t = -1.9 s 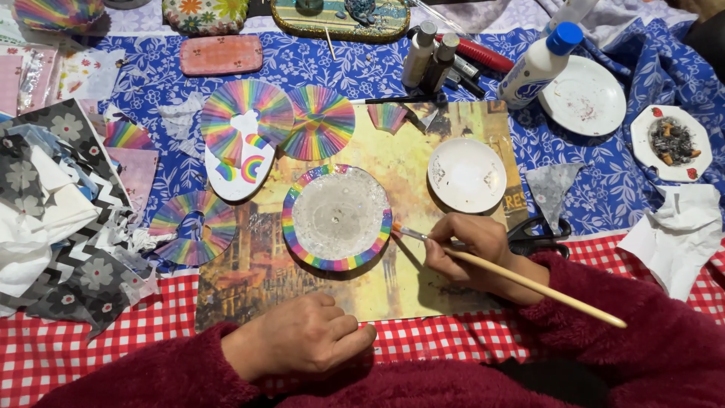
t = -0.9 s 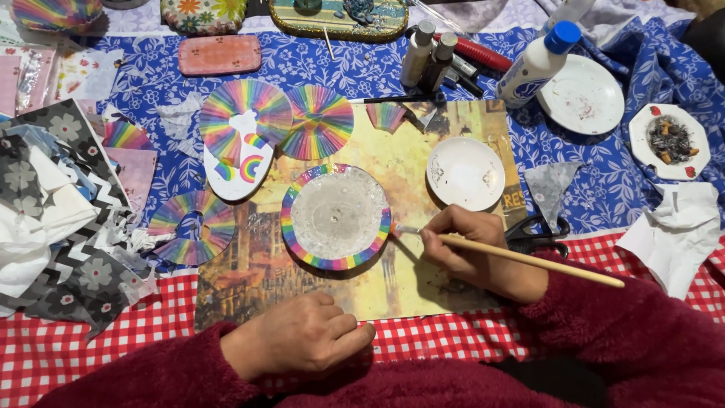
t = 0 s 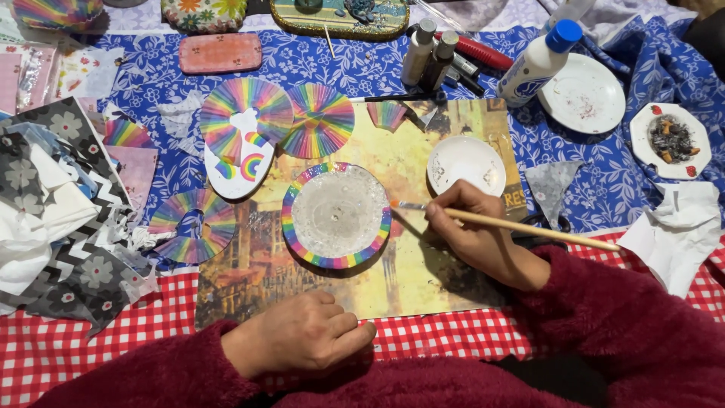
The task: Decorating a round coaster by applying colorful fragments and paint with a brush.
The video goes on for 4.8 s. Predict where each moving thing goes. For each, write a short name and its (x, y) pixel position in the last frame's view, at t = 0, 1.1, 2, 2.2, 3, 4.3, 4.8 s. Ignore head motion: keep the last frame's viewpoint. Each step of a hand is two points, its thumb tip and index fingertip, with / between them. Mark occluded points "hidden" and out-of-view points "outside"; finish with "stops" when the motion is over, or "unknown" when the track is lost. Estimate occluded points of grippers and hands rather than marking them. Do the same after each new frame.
long wooden-handled paintbrush: (505, 224) (497, 279) (495, 282) (487, 290) (493, 268) (465, 263) (465, 225)
right hand: (431, 209)/(435, 211) (418, 244)/(428, 243) (414, 258)/(424, 257) (406, 268)/(418, 265) (407, 246)/(419, 247) (391, 269)/(394, 263) (389, 246)/(394, 244)

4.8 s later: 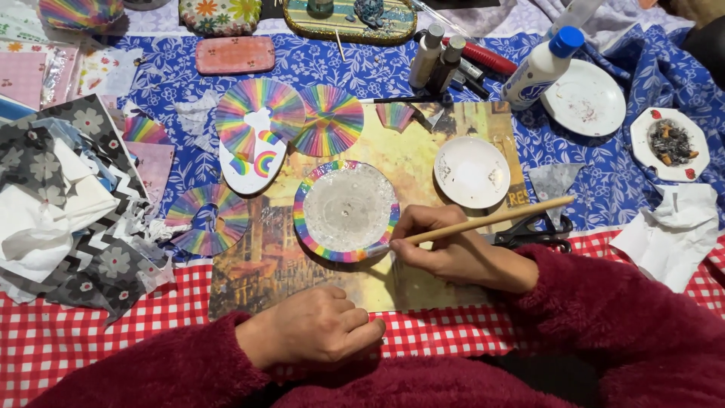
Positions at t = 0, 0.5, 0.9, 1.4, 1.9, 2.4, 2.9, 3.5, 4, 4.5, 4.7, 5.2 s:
long wooden-handled paintbrush: (471, 224) (508, 180) (505, 171) (503, 168) (495, 167) (502, 162) (500, 165) (515, 169) (500, 216) (489, 264) (486, 254) (472, 219)
right hand: (395, 244)/(401, 242) (427, 201)/(434, 204) (431, 189)/(439, 195) (433, 183)/(437, 188) (430, 188)/(434, 194) (437, 181)/(441, 187) (433, 181)/(438, 186) (440, 179)/(444, 184) (424, 206)/(430, 207) (416, 231)/(422, 229) (407, 253)/(415, 250) (402, 239)/(405, 234)

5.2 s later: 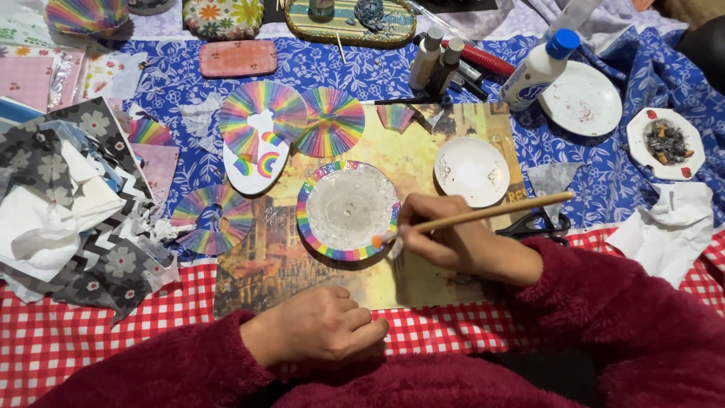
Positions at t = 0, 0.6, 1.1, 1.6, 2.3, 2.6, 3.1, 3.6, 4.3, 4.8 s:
long wooden-handled paintbrush: (473, 216) (460, 206) (440, 232) (431, 230) (416, 242) (415, 238) (422, 250) (437, 298) (417, 338) (418, 336)
left hand: (364, 338)/(369, 327) (365, 340)/(365, 329) (365, 339)/(366, 329) (365, 342)/(365, 330) (367, 343)/(370, 330) (368, 344)/(370, 331) (370, 343)/(369, 331) (370, 344)/(367, 331) (377, 343)/(364, 333) (377, 352)/(363, 337)
right hand: (404, 237)/(406, 232) (392, 233)/(395, 229) (372, 251)/(373, 244) (362, 247)/(364, 240) (355, 256)/(357, 247) (354, 259)/(358, 251) (361, 260)/(362, 251) (380, 282)/(377, 271) (382, 306)/(363, 287) (380, 308)/(362, 287)

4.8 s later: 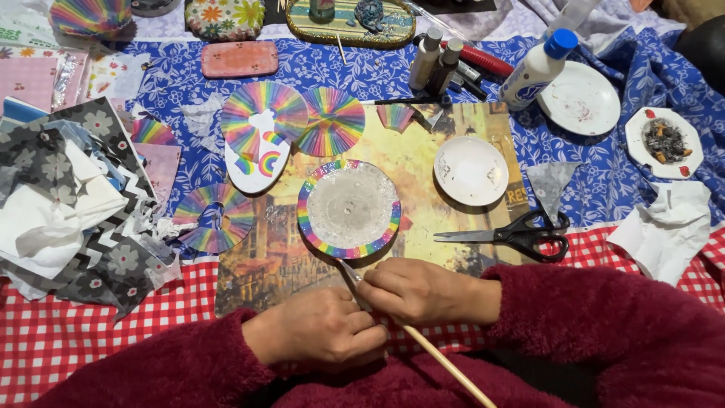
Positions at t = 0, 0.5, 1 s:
long wooden-handled paintbrush: (418, 337) (456, 333) (484, 298)
right hand: (380, 308)/(362, 287) (409, 301)/(399, 279) (426, 276)/(418, 261)

